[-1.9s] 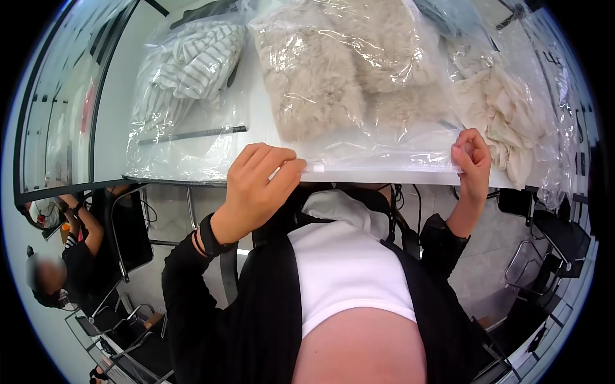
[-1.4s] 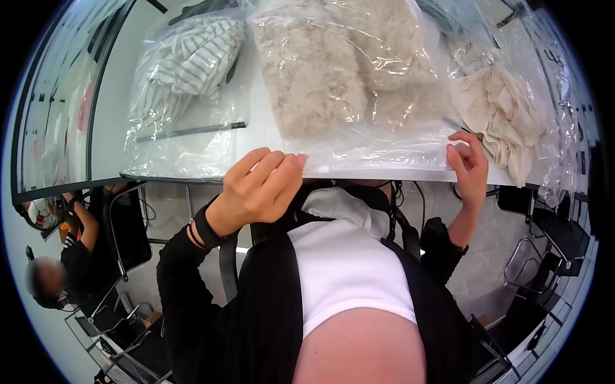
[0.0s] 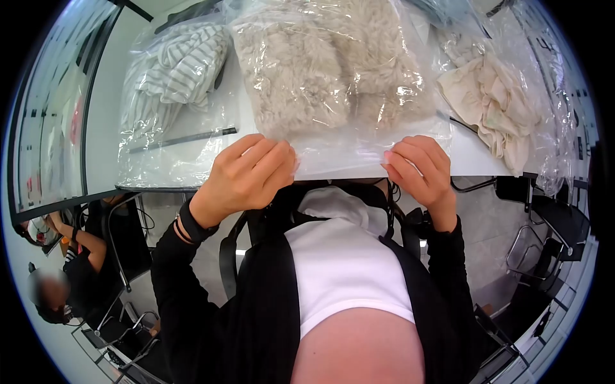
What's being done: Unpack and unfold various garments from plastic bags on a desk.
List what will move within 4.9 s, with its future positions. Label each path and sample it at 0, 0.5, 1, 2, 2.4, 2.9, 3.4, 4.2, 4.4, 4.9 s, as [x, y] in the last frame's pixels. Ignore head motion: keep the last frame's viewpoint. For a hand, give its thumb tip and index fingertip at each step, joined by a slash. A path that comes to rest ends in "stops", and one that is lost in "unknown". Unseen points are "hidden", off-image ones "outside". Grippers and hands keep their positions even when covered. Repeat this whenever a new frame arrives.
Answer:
clear bag with beige fluffy garment: [334, 69] [330, 66] [345, 70] [354, 82] [351, 81] [352, 59] [229, 35] [355, 80] stops
left hand: [287, 159]/[283, 153] [371, 169]/[381, 158] [271, 191]/[271, 189] [244, 64]/[237, 68] [250, 71]/[245, 12] [204, 49]/[196, 34] [95, 43]/[105, 16] [341, 82]/[355, 34] [346, 84]/[360, 38] [347, 82]/[361, 39]
right hand: [391, 157]/[393, 155] [387, 160]/[393, 153] [430, 164]/[434, 159] [472, 106]/[465, 95] [433, 112]/[458, 67] outside unknown

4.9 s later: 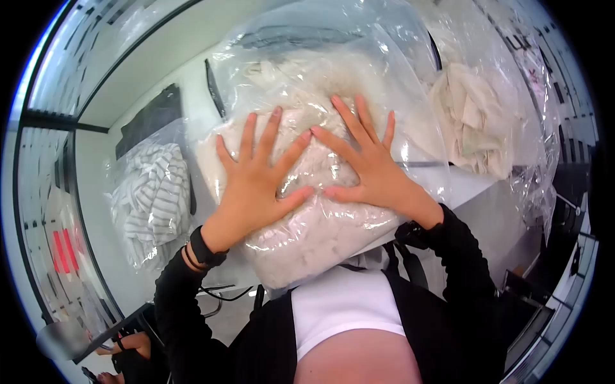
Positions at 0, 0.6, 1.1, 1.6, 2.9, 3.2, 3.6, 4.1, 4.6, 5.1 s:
clear bag with beige fluffy garment: [312, 182] [317, 183] [314, 188] [322, 191] [313, 196] [313, 191] [304, 184] [307, 191] [307, 189] [309, 182]
right hand: [326, 193]/[317, 134] [328, 180]/[318, 132] [327, 176]/[317, 134] [349, 155]/[356, 99] [348, 194]/[336, 139] [337, 201]/[328, 143] [337, 197]/[325, 144] [335, 191]/[324, 142] [370, 196]/[368, 151] [367, 191]/[363, 153]

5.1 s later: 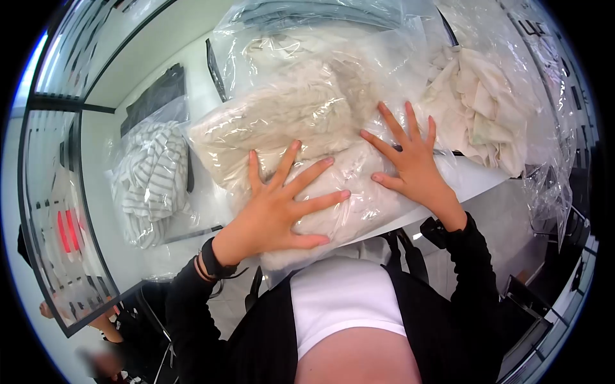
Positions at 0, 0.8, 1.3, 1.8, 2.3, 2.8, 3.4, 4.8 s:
clear bag with beige fluffy garment: [306, 161] [305, 164] [307, 151] [314, 147] [305, 162] [301, 158] [291, 190] hidden
left hand: [324, 241]/[340, 199] [316, 227]/[321, 155] [318, 223]/[322, 155] [318, 219]/[323, 153] [314, 218]/[317, 149] [253, 131]/[239, 86] [245, 221]/[240, 167] [191, 108]/[199, 98]
right hand: [369, 175]/[365, 135] [345, 148]/[333, 84] [338, 139]/[329, 83] [338, 134]/[330, 82] [345, 132]/[332, 82] [409, 200]/[417, 216] [359, 226]/[382, 152] [379, 199]/[363, 181]

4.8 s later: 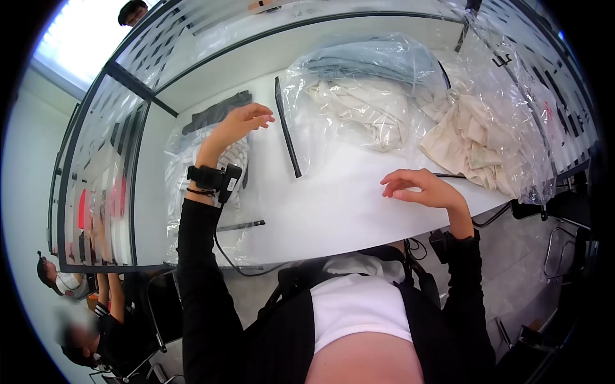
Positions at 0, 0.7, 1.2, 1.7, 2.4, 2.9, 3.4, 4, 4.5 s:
left hand: [265, 119]/[270, 114] [288, 120]/[291, 116] [301, 117]/[306, 116] [301, 122]/[301, 120] [292, 119]/[289, 119] [289, 118]/[289, 118] [287, 117]/[287, 117] [224, 98]/[217, 93] [276, 113]/[270, 106]
right hand: [396, 197]/[385, 185] [360, 116]/[352, 119] [364, 104]/[357, 109] [361, 109]/[354, 113] stops

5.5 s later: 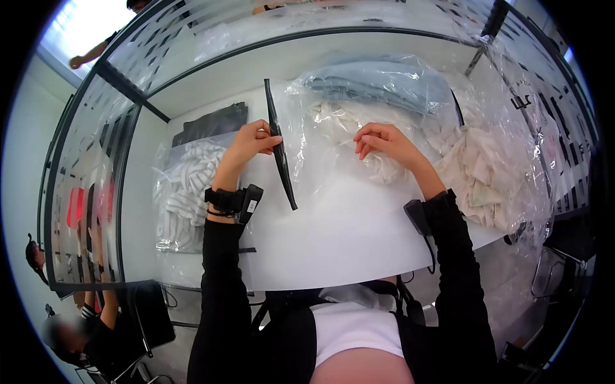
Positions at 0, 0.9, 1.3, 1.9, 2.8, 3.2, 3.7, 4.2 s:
clear bag with black zipper: [338, 142] [331, 143] [331, 143] [329, 146] [346, 149] [354, 160] [365, 136] [355, 161]
white shirt with colorful prints: [361, 136] [361, 136] [361, 136] [361, 136] [369, 142] [306, 141] [217, 117] [180, 133]
left hand: [280, 138]/[271, 139] [216, 114]/[186, 113] [211, 116]/[186, 106] [264, 132]/[263, 126] [328, 146]/[330, 116] [238, 131]/[239, 116] [143, 129]/[124, 117] [93, 175]/[94, 148]
right hand: [365, 138]/[358, 142] [367, 143]/[360, 146] [367, 144]/[360, 146] [368, 143]/[360, 145] [404, 136]/[408, 116] [420, 136]/[414, 125] [421, 140]/[416, 129] [415, 119]/[410, 123]

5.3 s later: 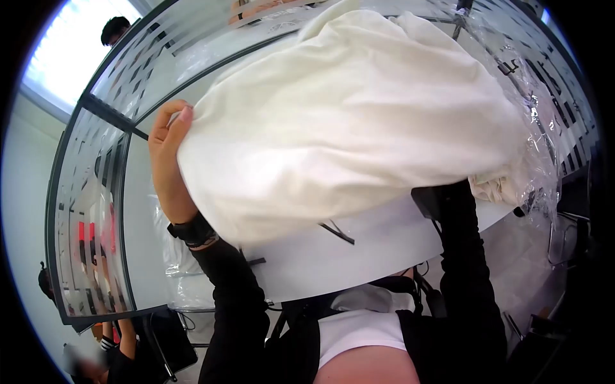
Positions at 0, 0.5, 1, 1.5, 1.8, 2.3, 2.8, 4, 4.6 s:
white shirt with colorful prints: [346, 130] [347, 152] [351, 150] [362, 178] [360, 171] [320, 183] [312, 186] [319, 209] [346, 211]
left hand: [189, 110]/[194, 105] [285, 153]/[276, 128] [329, 260]/[341, 250] [340, 157]/[338, 117] [300, 119]/[277, 86] [146, 139]/[125, 132] [292, 156]/[313, 120] [331, 161]/[364, 149] [323, 90]/[332, 79]
right hand: [364, 111]/[356, 79] [399, 87]/[400, 81] [392, 97]/[393, 66] [401, 127]/[384, 96] [407, 80]/[409, 72] [441, 61]/[446, 48] [334, 256]/[327, 239] [448, 241]/[451, 239] [429, 296]/[423, 287]

